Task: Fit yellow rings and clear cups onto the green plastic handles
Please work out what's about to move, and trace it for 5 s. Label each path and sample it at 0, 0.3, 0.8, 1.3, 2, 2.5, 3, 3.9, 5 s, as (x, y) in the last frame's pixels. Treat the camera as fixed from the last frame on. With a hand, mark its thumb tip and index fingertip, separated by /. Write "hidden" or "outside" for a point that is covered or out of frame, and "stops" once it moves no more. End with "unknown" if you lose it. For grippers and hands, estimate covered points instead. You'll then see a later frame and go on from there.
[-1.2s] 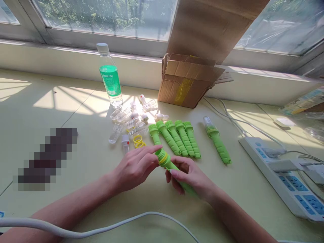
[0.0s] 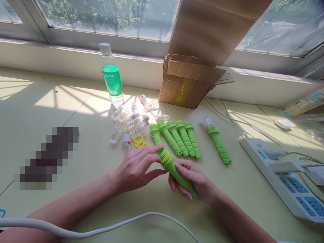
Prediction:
left hand: (162, 170)/(161, 163) (158, 165)/(160, 162) (159, 164)/(161, 163) (158, 163)/(160, 162) (158, 163)/(161, 161) (159, 165)/(162, 161) (159, 166)/(161, 163) (157, 164)/(161, 162) (161, 169)/(162, 163)
right hand: (173, 164)/(166, 173) (170, 174)/(170, 171) (170, 171)/(165, 168) (172, 164)/(166, 173) (169, 172)/(166, 167) (168, 171)/(163, 167) (171, 169)/(165, 170) (170, 169)/(166, 169) (169, 173)/(166, 169)

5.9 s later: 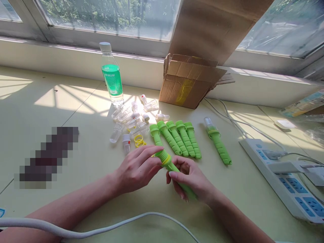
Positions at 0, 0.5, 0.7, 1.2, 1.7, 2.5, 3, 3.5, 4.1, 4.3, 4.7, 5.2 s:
green plastic handle: (177, 174) (178, 174) (179, 174) (179, 170) (179, 170) (179, 169) (174, 165) (172, 166) (172, 171) (172, 172) (173, 166) (175, 166)
yellow ring: (167, 160) (167, 159) (168, 159) (170, 155) (170, 155) (171, 154) (163, 158) (162, 160) (164, 166) (163, 166) (164, 159) (166, 160)
small white insert with red dot: (127, 142) (127, 142) (127, 142) (126, 138) (134, 138) (149, 138) (150, 148) (149, 155) (153, 160) (152, 159) (150, 151) (152, 150)
left hand: (160, 167)/(162, 165) (161, 166)/(157, 164) (159, 165)/(156, 162) (149, 152)/(146, 148) (141, 148)/(137, 143) (141, 150)/(153, 146) (139, 144)/(146, 142) (143, 146)/(149, 144) (153, 158)/(155, 159) (152, 154)/(153, 153) (154, 150)/(148, 143) (156, 153)/(150, 141)
right hand: (168, 173)/(168, 172) (175, 161)/(165, 174) (176, 161)/(165, 172) (177, 158)/(166, 168) (177, 159)/(166, 168) (176, 158)/(170, 169) (171, 166)/(165, 154) (169, 168)/(164, 155) (170, 172)/(170, 181) (169, 173)/(167, 180) (169, 170)/(165, 157) (171, 169)/(166, 160)

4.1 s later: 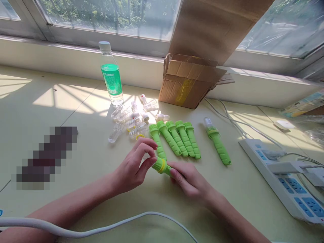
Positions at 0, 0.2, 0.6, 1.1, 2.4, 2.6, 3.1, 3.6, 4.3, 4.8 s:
green plastic handle: (172, 171) (171, 172) (172, 167) (174, 167) (179, 160) (179, 161) (174, 163) (175, 162) stops
yellow ring: (163, 166) (162, 167) (163, 159) (165, 160) (171, 155) (170, 156) (164, 159) (165, 158) (166, 156) (164, 155)
small white insert with red dot: (152, 160) (151, 159) (149, 151) (152, 150) (158, 145) (156, 147) (153, 155) (152, 153) (151, 150) (151, 148)
clear plastic cup: hidden hidden hidden hidden (137, 130) (140, 133) (149, 155) (150, 152) (149, 149) (149, 148)
left hand: (152, 158)/(154, 160) (151, 155)/(153, 153) (153, 150)/(147, 144) (156, 153)/(149, 141) (125, 132)/(126, 124) (125, 133)/(129, 127) (150, 153)/(151, 149) (152, 154)/(151, 146) (153, 153)/(151, 144) (153, 150)/(150, 140)
right hand: (169, 172)/(169, 181) (168, 173)/(166, 180) (168, 171)/(165, 157) (170, 169)/(166, 161) (174, 163)/(170, 153) (174, 164)/(169, 155) (171, 166)/(164, 156) (174, 165)/(170, 158) (175, 164)/(174, 157) (174, 165)/(172, 155)

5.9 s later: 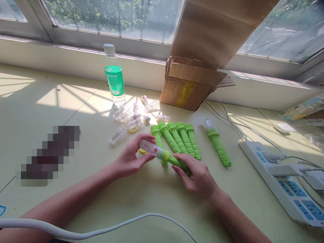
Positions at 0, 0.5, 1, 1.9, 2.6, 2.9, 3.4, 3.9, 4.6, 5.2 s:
green plastic handle: (176, 162) (177, 164) (177, 164) (176, 161) (177, 163) (174, 161) (171, 167) (172, 165) (169, 171) (170, 168)
yellow ring: (167, 156) (167, 158) (166, 158) (165, 156) (165, 157) (163, 158) (160, 163) (161, 162) (158, 167) (159, 165)
small white insert with red dot: (153, 149) (154, 150) (154, 151) (153, 151) (153, 151) (150, 155) (148, 158) (148, 157) hidden hidden
clear plastic cup: (152, 148) (153, 149) (152, 149) (150, 150) (151, 151) (149, 154) (147, 157) (147, 157) (147, 163) (149, 162)
left hand: (155, 155)/(155, 141) (155, 156)/(156, 141) (155, 156)/(156, 142) (154, 145)/(152, 148) (156, 150)/(154, 148) (154, 144)/(150, 154) (151, 144)/(150, 151) (150, 148)/(150, 151) (151, 148)/(150, 156) (153, 147)/(152, 154)
right hand: (176, 167)/(173, 158) (174, 169)/(172, 160) (174, 169)/(174, 161) (176, 164)/(173, 157) (175, 165)/(172, 158) (177, 164)/(175, 159) (171, 172)/(168, 165) (171, 170)/(168, 162) (169, 176)/(166, 165) (173, 173)/(166, 165)

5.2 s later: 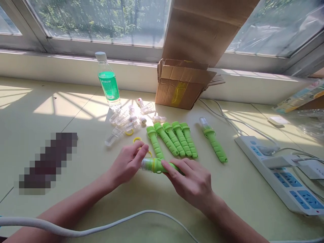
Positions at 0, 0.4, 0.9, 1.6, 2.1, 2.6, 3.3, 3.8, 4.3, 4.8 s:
green plastic handle: (165, 167) (162, 173) (163, 181) (161, 176) (162, 182) (162, 180) (166, 163) (196, 139) (205, 137) (202, 137)
yellow ring: (154, 165) (152, 170) (152, 176) (152, 172) (151, 176) (150, 172) (155, 154) (188, 123) (199, 123) (197, 125)
small white insert with red dot: hidden hidden hidden hidden hidden hidden (146, 148) (184, 114) (196, 116) (194, 118)
clear plastic cup: (144, 163) (144, 167) (144, 168) (145, 170) hidden hidden (145, 148) (184, 114) (196, 116) (194, 118)
left hand: (147, 148)/(148, 155) (145, 150)/(146, 156) (146, 169)/(150, 166) (147, 153)/(146, 156) (143, 164)/(149, 161) (143, 164)/(149, 158) (140, 145)/(140, 135) (128, 138)/(126, 130) (126, 140)/(126, 133) (129, 141)/(129, 134)
right hand: (169, 172)/(161, 165) (163, 178)/(159, 167) (160, 183)/(156, 188) (163, 181)/(160, 171) (159, 188)/(156, 191) (158, 185)/(154, 181) (169, 168)/(162, 154) (195, 145)/(197, 132) (204, 143)/(206, 129) (203, 143)/(202, 131)

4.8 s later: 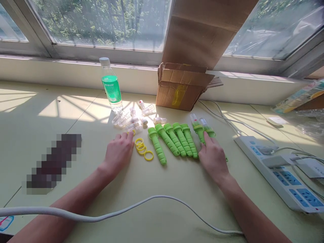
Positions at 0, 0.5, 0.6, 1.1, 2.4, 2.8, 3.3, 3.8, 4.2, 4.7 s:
clear plastic cup: hidden hidden hidden (138, 141) (149, 144) (140, 135) stops
green plastic handle: (190, 140) (190, 140) (190, 140) (190, 140) (190, 140) (189, 137) (189, 139) (203, 135) (173, 155) (169, 157)
yellow ring: (148, 156) (148, 156) (148, 156) (148, 156) (148, 156) (148, 156) (149, 155) (149, 148) (147, 143) (153, 149)
left hand: (132, 142)/(131, 135) (133, 141)/(132, 136) (135, 140)/(131, 137) (144, 146)/(140, 142) (148, 152)/(147, 143) (138, 142)/(138, 136) (149, 159)/(149, 156) (148, 152)/(149, 153) (146, 149)/(148, 143) (154, 158)/(152, 151)
right hand: (203, 144)/(202, 132) (203, 145)/(200, 135) (203, 145)/(200, 135) (202, 142)/(203, 131) (179, 153)/(178, 140) (193, 145)/(190, 139) (190, 146)/(192, 138) (196, 143)/(202, 134) (178, 161)/(174, 153) (175, 162)/(168, 153)

